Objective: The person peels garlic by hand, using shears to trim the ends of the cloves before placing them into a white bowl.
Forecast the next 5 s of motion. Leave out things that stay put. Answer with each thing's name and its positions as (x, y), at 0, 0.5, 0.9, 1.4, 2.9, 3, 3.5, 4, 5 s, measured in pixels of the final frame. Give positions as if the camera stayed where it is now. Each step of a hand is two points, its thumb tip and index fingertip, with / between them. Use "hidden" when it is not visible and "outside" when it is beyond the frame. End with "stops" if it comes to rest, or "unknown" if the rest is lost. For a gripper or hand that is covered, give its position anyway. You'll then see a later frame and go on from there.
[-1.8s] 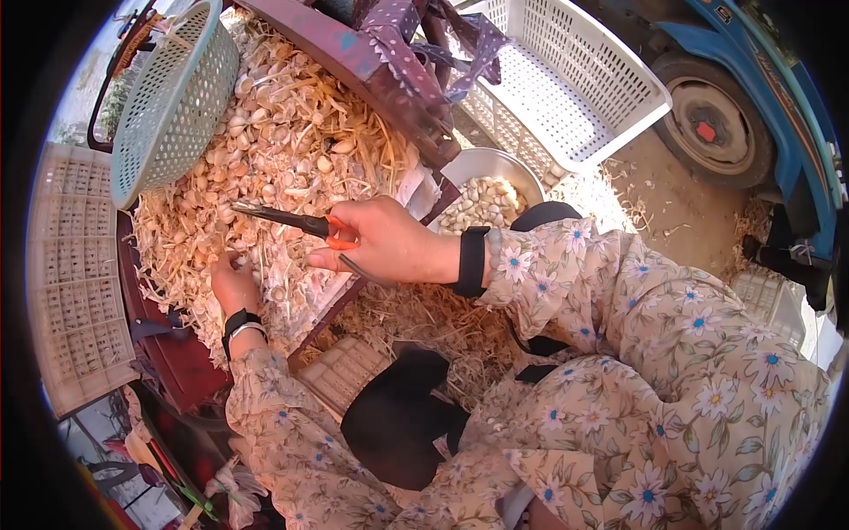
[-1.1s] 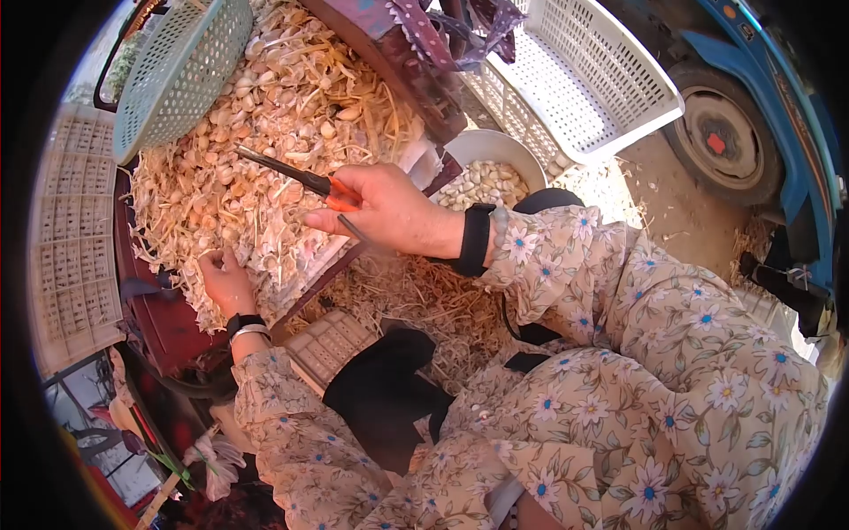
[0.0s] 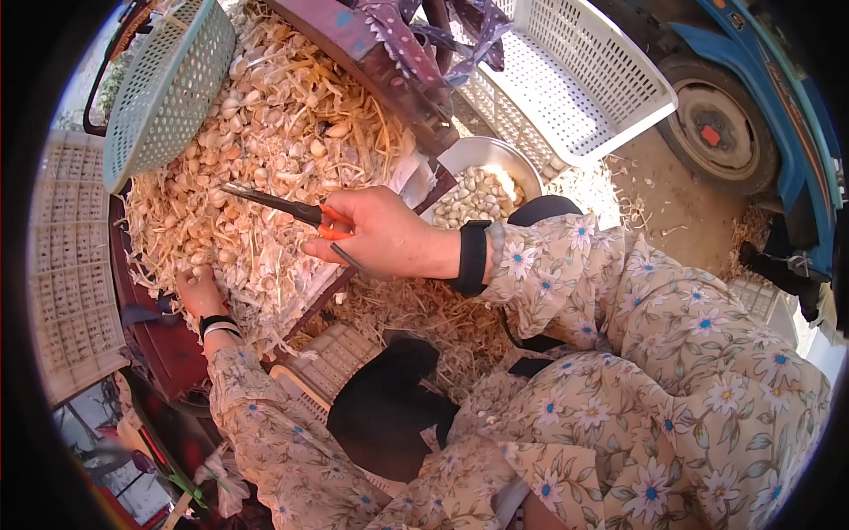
orange-handled shears: (312, 215) (317, 267) (328, 254) (331, 264) (362, 176) (366, 166) (369, 181) (357, 264) (329, 258)
garlic clove: hidden (250, 292) (275, 275) (254, 287) (451, 264) hidden hidden hidden hidden
left hand: (207, 264)/(198, 269) (226, 290)/(240, 281) (256, 273)/(257, 266) (259, 285)/(243, 280) (445, 267)/(444, 257) (446, 246)/(445, 236) (271, 249)/(252, 236) (274, 285)/(255, 268) (215, 327)/(209, 326)
right hand: (312, 257)/(337, 237) (330, 301)/(340, 260) (335, 284)/(362, 251) (338, 305)/(372, 268) (338, 210)/(392, 221) (341, 197)/(387, 213) (351, 195)/(382, 230) (347, 275)/(390, 303) (318, 276)/(353, 294)

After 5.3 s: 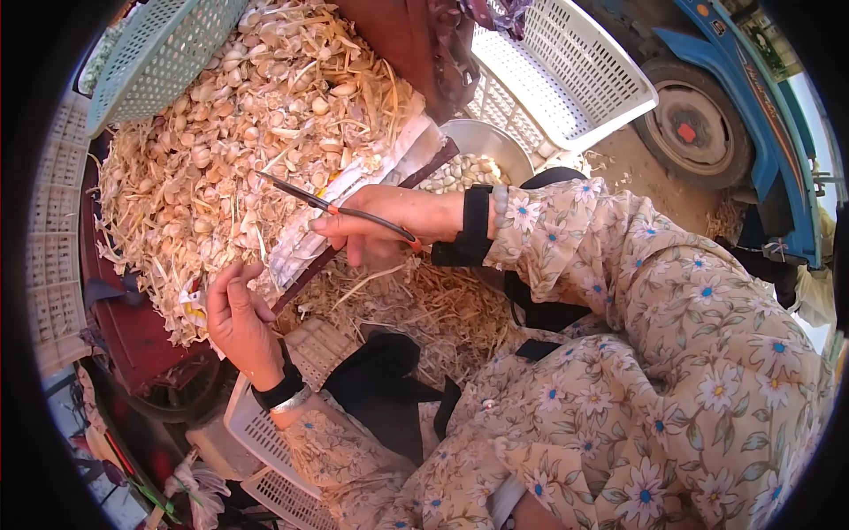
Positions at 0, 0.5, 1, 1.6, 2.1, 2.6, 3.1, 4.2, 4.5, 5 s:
orange-handled shears: (330, 208) (331, 206) (358, 129) (350, 126) (317, 188) (314, 198) (324, 206) (333, 210) (335, 203) (341, 225)
garlic clove: hidden (226, 253) (334, 217) hidden hidden hidden hidden hidden hidden hidden
garlic clove: hidden hidden hidden hidden hidden (215, 217) (249, 228) hidden hidden hidden
garlic clove: hidden hidden hidden hidden hidden hidden hidden (248, 236) (246, 235) (260, 254)
left hand: (237, 279)/(237, 263) (230, 255)/(219, 243) (326, 219)/(318, 202) (241, 224)/(229, 212) (251, 220)/(241, 219) (225, 217)/(216, 218) (255, 230)/(237, 218) (255, 230)/(239, 225) (251, 225)/(245, 213) (270, 240)/(257, 239)
right hand: (319, 224)/(350, 253) (318, 222)/(359, 255) (339, 148)/(368, 188) (328, 155)/(369, 164) (304, 224)/(345, 218) (307, 237)/(341, 219) (335, 242)/(358, 202) (331, 248)/(365, 224) (344, 242)/(371, 198) (350, 261)/(372, 220)

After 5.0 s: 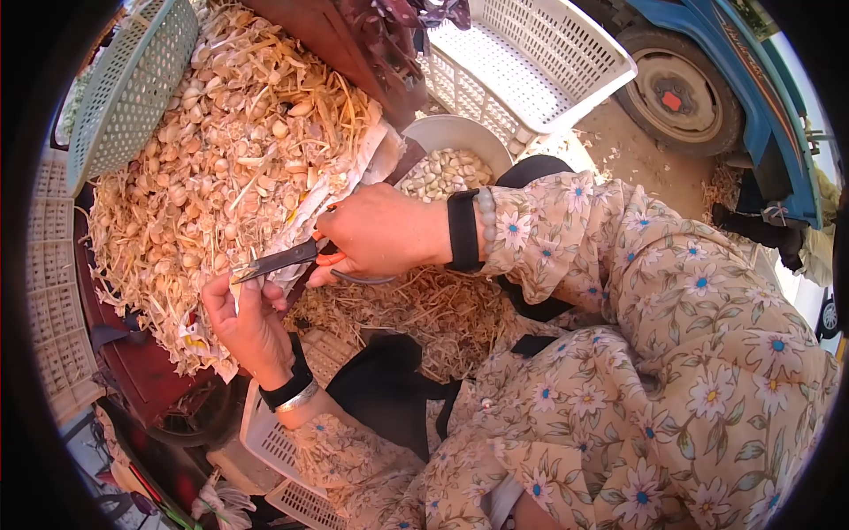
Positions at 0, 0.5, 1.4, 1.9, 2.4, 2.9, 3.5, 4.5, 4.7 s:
orange-handled shears: (310, 250) (293, 195) (286, 229) (281, 246) (288, 263) (289, 290) (288, 255) (309, 362) (317, 358)
garlic clove: (239, 289) (256, 287) hidden hidden hidden hidden hidden hidden hidden
garlic clove: hidden hidden hidden hidden (223, 290) (233, 316) hidden hidden hidden
left hand: (246, 275)/(234, 274) (254, 281)/(237, 277) (217, 292)/(203, 278) (194, 288)/(199, 284) (214, 299)/(207, 278) (227, 319)/(218, 308) (340, 456)/(339, 454) (277, 411)/(252, 403) (301, 400)/(273, 387)
right hand: (322, 285)/(342, 240) (280, 205)/(314, 256) (273, 259)/(306, 272) (282, 283)/(320, 277) (298, 293)/(313, 245) (295, 321)/(321, 286) (284, 290)/(325, 272) (338, 392)/(327, 341) (347, 383)/(328, 336)

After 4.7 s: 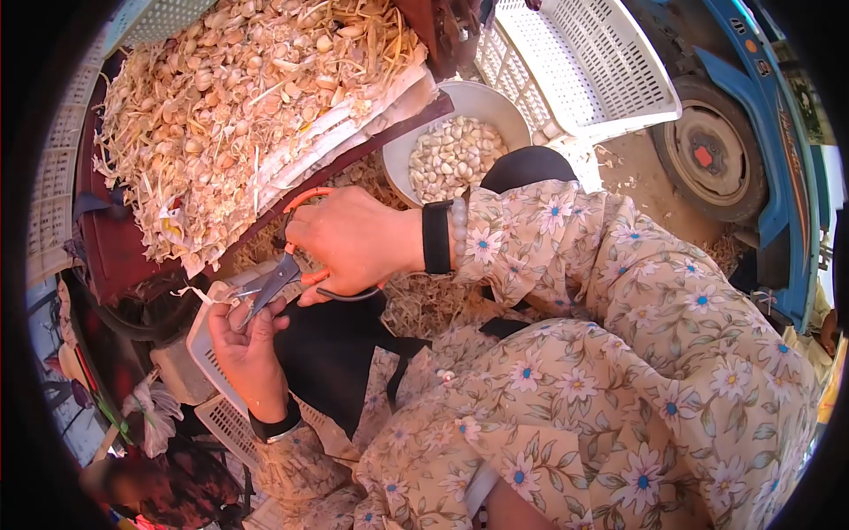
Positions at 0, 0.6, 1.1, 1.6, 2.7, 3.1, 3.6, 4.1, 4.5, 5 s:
orange-handled shears: (289, 268) (299, 284) (298, 285) (294, 232) (294, 178) (291, 213) (294, 207) (296, 168) (294, 153) (294, 168)
garlic clove: (233, 303) (246, 329) (266, 331) hidden hidden hidden hidden hidden hidden hidden
garlic clove: hidden hidden hidden hidden (215, 195) (219, 240) (221, 282) hidden hidden hidden
left hand: (259, 307)/(236, 288) (263, 323)/(232, 302) (269, 329)/(255, 320) (255, 390)/(252, 392) (222, 199)/(203, 180) (235, 242)/(208, 216) (227, 281)/(214, 274) (240, 344)/(240, 342) (213, 172)/(201, 161) (207, 190)/(196, 184)
right hand: (311, 301)/(307, 249) (319, 311)/(319, 261) (315, 315)/(334, 269) (303, 264)/(328, 229) (298, 214)/(323, 172) (300, 244)/(318, 200) (293, 243)/(332, 218) (287, 198)/(333, 190) (282, 182)/(329, 178) (287, 199)/(328, 194)

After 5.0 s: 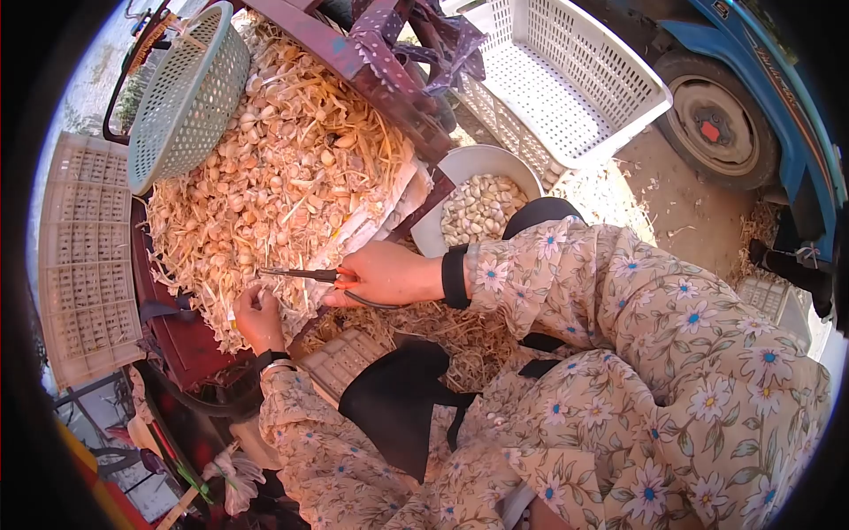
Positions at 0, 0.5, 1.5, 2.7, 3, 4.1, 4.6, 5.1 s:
orange-handled shears: (332, 276) (331, 284) (331, 252) (330, 265) (333, 261) (336, 298) (335, 283) (327, 270)
garlic clove: (256, 295) (275, 309) (313, 325) hidden hidden hidden hidden hidden
garlic clove: hidden hidden hidden hidden hidden (272, 330) (324, 418) hidden
left hand: (265, 293)/(253, 288) (272, 311)/(262, 294) (307, 327)/(298, 319) (260, 273)/(258, 269) (269, 303)/(269, 303) (290, 330)/(267, 307) (323, 420)/(316, 408) (251, 271)/(239, 251)
right hand: (331, 303)/(365, 289) (332, 311)/(363, 291) (334, 303)/(340, 295) (336, 295)/(356, 283) (339, 293)/(361, 282) (345, 318)/(353, 283) (332, 310)/(368, 294) (322, 298)/(356, 286)

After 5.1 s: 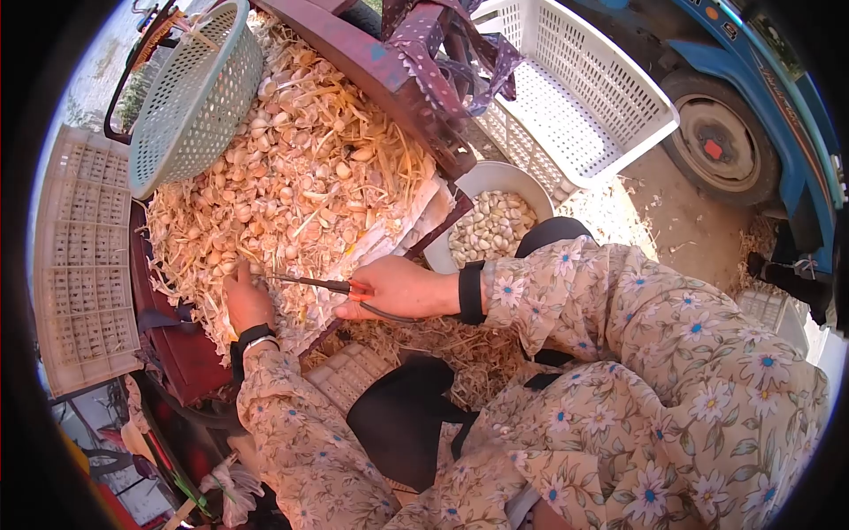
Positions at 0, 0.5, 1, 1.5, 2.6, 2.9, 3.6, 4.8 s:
orange-handled shears: (345, 288) (349, 293) (347, 301) (350, 329) (357, 285) (370, 200) (351, 232) (346, 299)
garlic clove: hidden hidden (252, 314) (301, 356) (345, 329) (432, 292) hidden hidden
left hand: (258, 283)/(245, 263) (266, 288)/(264, 271) (235, 315)/(250, 310) (280, 349)/(301, 337) (320, 328)/(340, 319) (420, 294)/(419, 285) (244, 295)/(227, 291) (341, 325)/(331, 313)
right hand: (341, 317)/(374, 304) (343, 324)/(378, 305) (350, 329)/(373, 303) (362, 354)/(368, 316) (373, 318)/(388, 287) (368, 237)/(387, 241) (350, 263)/(374, 259) (367, 327)/(364, 316)

